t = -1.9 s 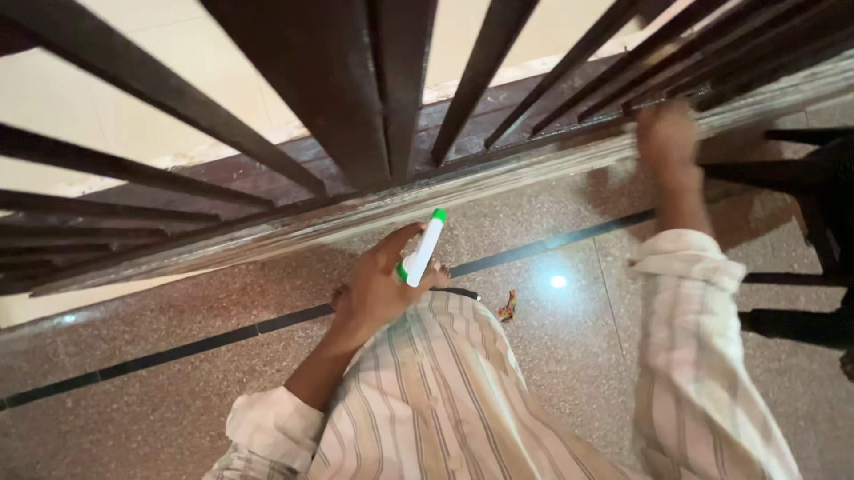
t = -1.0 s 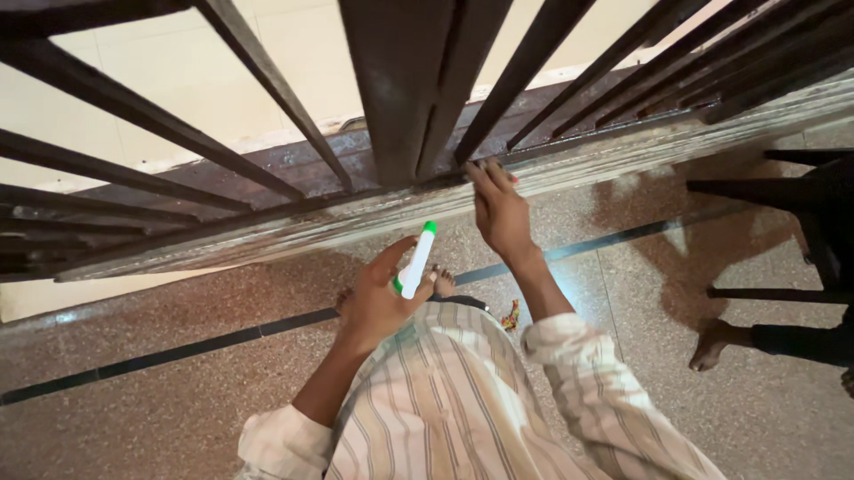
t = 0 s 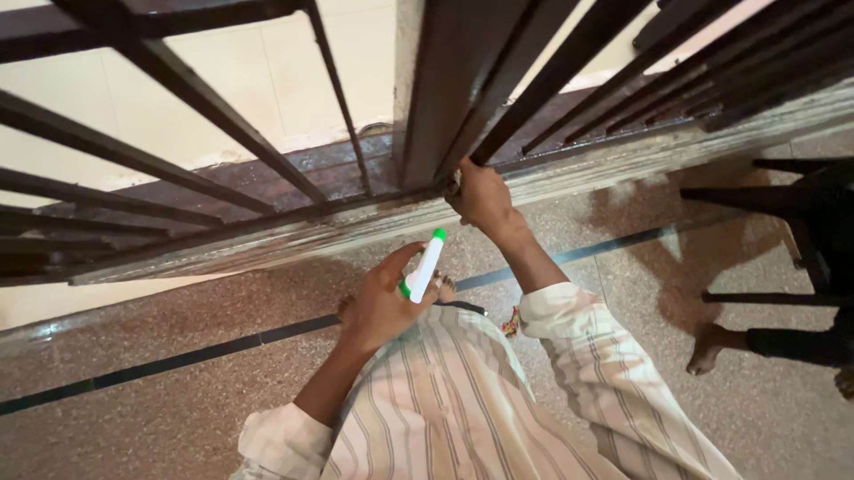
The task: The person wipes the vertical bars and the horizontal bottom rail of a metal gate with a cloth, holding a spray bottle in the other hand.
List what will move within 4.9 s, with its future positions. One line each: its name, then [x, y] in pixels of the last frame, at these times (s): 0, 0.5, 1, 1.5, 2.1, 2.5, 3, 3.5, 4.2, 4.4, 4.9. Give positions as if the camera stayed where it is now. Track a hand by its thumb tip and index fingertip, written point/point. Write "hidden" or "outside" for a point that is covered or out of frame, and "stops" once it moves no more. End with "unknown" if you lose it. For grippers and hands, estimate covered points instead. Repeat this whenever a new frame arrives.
white and green spray bottle: [423, 272] [423, 274] [417, 274] [423, 272] [422, 274] [423, 274] [420, 266] [418, 259] stops
crumpled multicoloured cloth: [455, 191] [465, 190] [459, 188] [437, 189] [439, 194] [431, 185] [501, 192] [462, 148] [476, 162] [484, 130] [472, 131]
left hand: [435, 287]/[421, 245] [435, 287]/[422, 245] [431, 287]/[416, 243] [432, 289]/[424, 242] [432, 291]/[426, 246] [432, 290]/[425, 243] [431, 281]/[419, 236] [430, 272]/[421, 228] stops
right hand: [451, 190]/[456, 168] [459, 184]/[459, 148] [469, 201]/[464, 148] [446, 193]/[440, 154] [437, 192]/[438, 154] [441, 186]/[428, 151] [491, 207]/[499, 181] [449, 203]/[446, 151] [467, 206]/[464, 158] [465, 188]/[457, 139] [465, 184]/[453, 139]

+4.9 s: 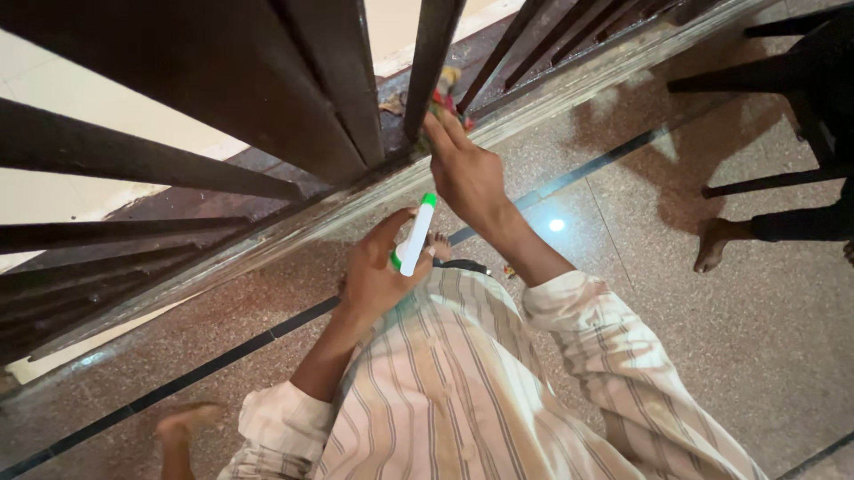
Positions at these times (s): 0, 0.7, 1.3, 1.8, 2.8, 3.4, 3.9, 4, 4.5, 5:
white and green spray bottle: [415, 241] [412, 244] [403, 246] [415, 245] [413, 256] [411, 251] [431, 251] [432, 248] [438, 252] [444, 261]
crumpled multicoloured cloth: [440, 99] [510, 131] [479, 95] [608, 15] hidden [487, 80] outside outside [488, 107] [553, 111]
left hand: [426, 256]/[413, 211] [425, 256]/[408, 213] [419, 257]/[396, 215] [436, 257]/[413, 212] [425, 274]/[413, 223] [424, 268]/[412, 220] [446, 256]/[418, 216] [448, 255]/[419, 217] [451, 262]/[425, 220] [457, 274]/[437, 228]
right hand: [444, 156]/[422, 111] [528, 133]/[533, 129] [454, 88]/[464, 76] [523, 3]/outside unknown

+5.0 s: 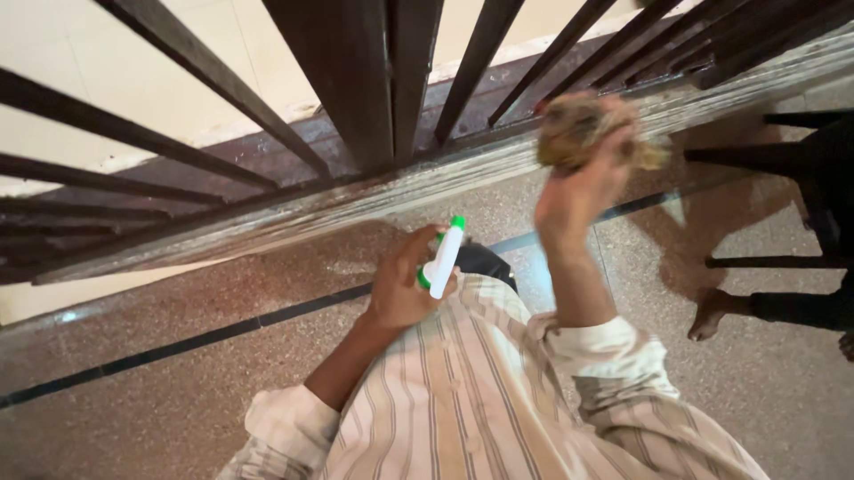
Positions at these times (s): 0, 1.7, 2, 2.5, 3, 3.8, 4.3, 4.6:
white and green spray bottle: [443, 263] [430, 248] [424, 257] [425, 253] [424, 252] [414, 253] [426, 259] [423, 263]
crumpled multicoloured cloth: [580, 133] hidden [514, 118] [550, 79] [560, 78] [503, 172] outside outside
left hand: [454, 278]/[443, 228] [440, 271]/[426, 221] [439, 268]/[419, 222] [440, 267]/[419, 221] [440, 266]/[419, 219] [431, 265]/[409, 222] [441, 272]/[421, 227] [438, 275]/[421, 231]

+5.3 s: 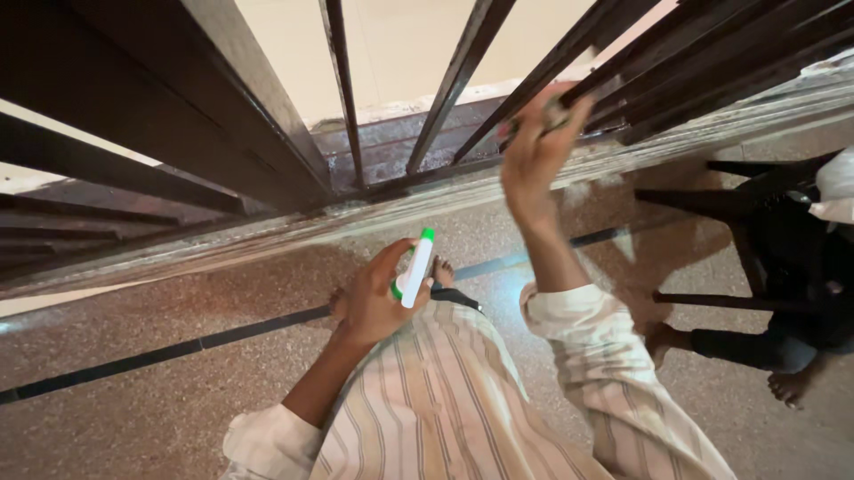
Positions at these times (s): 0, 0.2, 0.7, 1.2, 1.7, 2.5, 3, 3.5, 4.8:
white and green spray bottle: [415, 273] [415, 276] [414, 273] [408, 272] [416, 275] [409, 271] [418, 284] [412, 282] [401, 284]
crumpled multicoloured cloth: [544, 120] [679, 24] [507, 138] [670, 110] [662, 94] [578, 160] [425, 178] [551, 144] [541, 153]
left hand: [427, 286]/[412, 240] [428, 288]/[417, 243] [427, 286]/[415, 241] [423, 284]/[407, 239] [429, 286]/[418, 242] [425, 280]/[405, 240] [427, 294]/[413, 247] [423, 293]/[410, 249] [413, 294]/[396, 248]
right hand: [546, 97]/[564, 76] [677, 8]/outside [506, 120]/[526, 104] [719, 133]/[726, 91] [669, 87]/[654, 71] [587, 166]/[585, 156] [410, 198]/[410, 183] [526, 149]/[527, 147] [525, 155]/[536, 138]

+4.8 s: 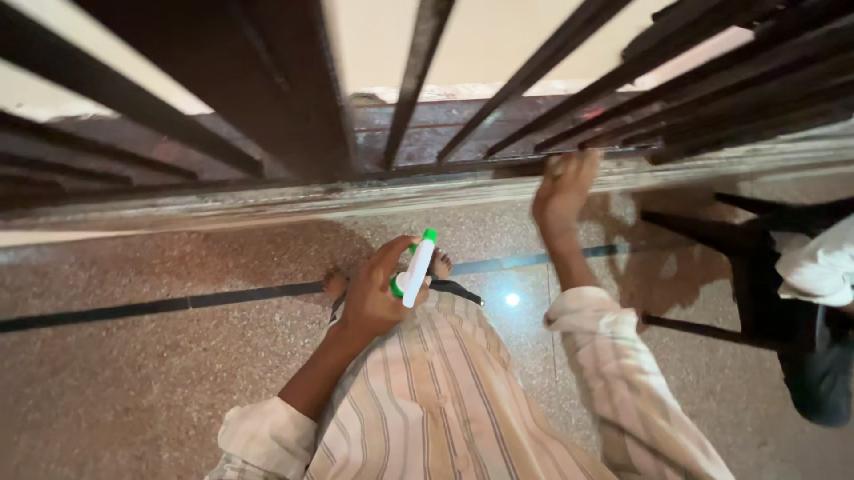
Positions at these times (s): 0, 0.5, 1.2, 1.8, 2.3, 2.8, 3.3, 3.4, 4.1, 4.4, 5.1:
white and green spray bottle: [415, 273] [415, 269] [406, 267] [368, 260] [389, 236] [405, 235] [458, 222] [468, 218] [458, 238] [360, 285] [356, 301]
crumpled multicoloured cloth: [567, 160] [481, 194] [569, 170] [431, 196] [472, 242] [487, 241] [507, 244] [511, 244] [575, 190] [558, 172] [530, 185]
left hand: [426, 285]/[415, 237] [426, 278]/[412, 234] [419, 276]/[402, 232] [387, 270]/[366, 228] [397, 251]/[382, 214] [412, 248]/[395, 215] [453, 239]/[447, 201] [463, 236]/[457, 199] [459, 262]/[451, 212] [380, 280]/[357, 250] [380, 292]/[347, 254]
right hand: [551, 160]/[565, 144] [491, 193]/[487, 176] [566, 160]/[586, 163] [420, 201]/[446, 179] [499, 245]/[482, 234] [513, 245]/[496, 234] [532, 251]/[517, 238] [536, 252]/[521, 239] [598, 202]/[590, 183] [557, 165]/[570, 160] [546, 188]/[536, 178]

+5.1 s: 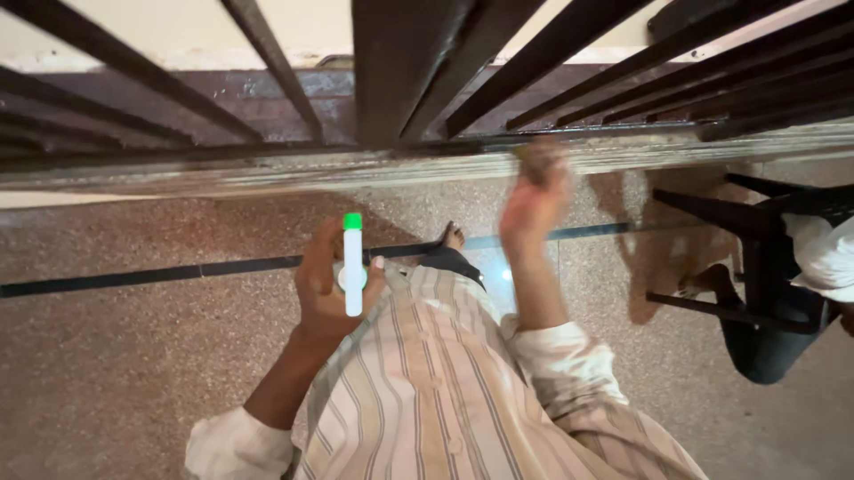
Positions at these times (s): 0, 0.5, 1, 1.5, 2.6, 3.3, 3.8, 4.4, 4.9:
white and green spray bottle: [352, 269] [386, 282] [385, 282] [386, 291] [371, 295] [391, 296] [387, 296] [402, 290] [409, 291]
crumpled multicoloured cloth: [538, 160] [475, 157] [609, 148] [403, 167] [532, 159] [555, 156] [448, 144] [478, 183] [527, 161]
left hand: [378, 261]/[344, 220] [400, 277]/[374, 232] [398, 282]/[368, 233] [403, 290]/[380, 240] [386, 294]/[360, 247] [400, 296]/[391, 246] [399, 294]/[386, 245] [417, 289]/[410, 237] [427, 288]/[415, 238]
right hand: [554, 163]/[545, 152] [477, 155]/[475, 145] [620, 144]/[609, 135] [433, 175]/[418, 166] [538, 165]/[535, 148] [572, 168]/[567, 154] [443, 158]/[437, 147] [509, 188]/[494, 176] [520, 158]/[513, 155]

